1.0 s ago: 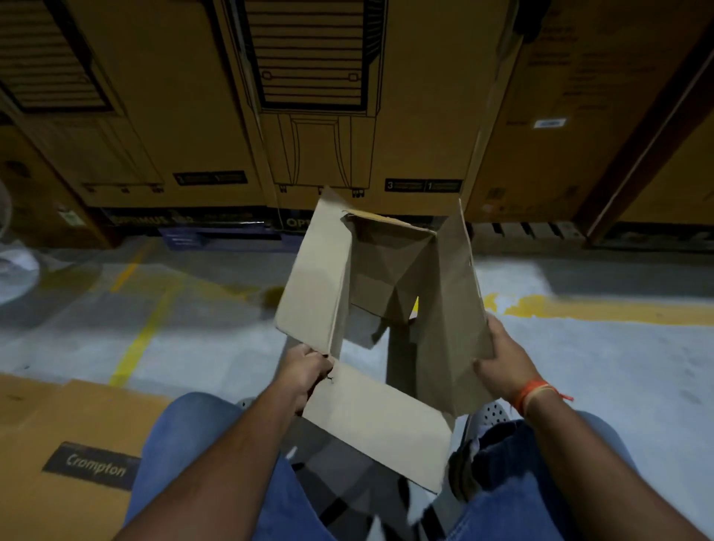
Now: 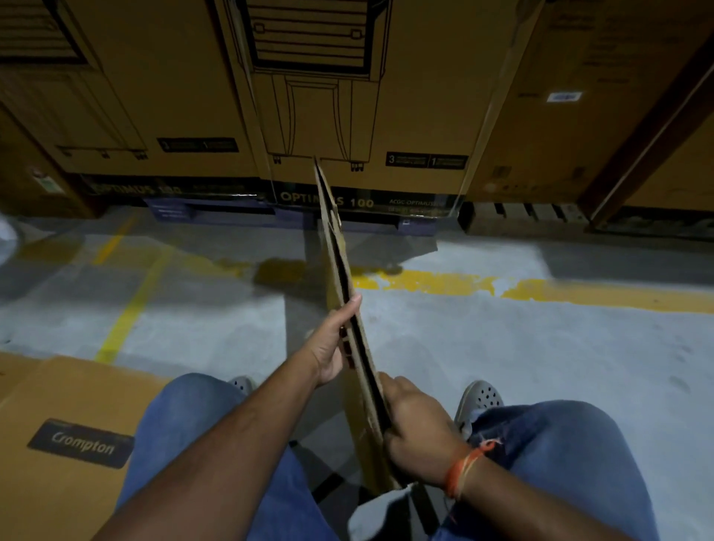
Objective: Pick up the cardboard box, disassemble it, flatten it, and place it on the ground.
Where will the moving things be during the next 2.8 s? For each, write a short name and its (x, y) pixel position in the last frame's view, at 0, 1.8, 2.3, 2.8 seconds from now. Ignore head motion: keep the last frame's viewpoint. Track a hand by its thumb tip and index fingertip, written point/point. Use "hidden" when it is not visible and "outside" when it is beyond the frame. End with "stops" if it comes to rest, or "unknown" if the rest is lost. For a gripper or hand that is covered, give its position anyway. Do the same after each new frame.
left hand: (367, 296)/(369, 312) (316, 362)/(288, 353) unknown
right hand: (389, 431)/(374, 379) (425, 358)/(441, 356) (429, 358)/(446, 365) (425, 341)/(429, 345)

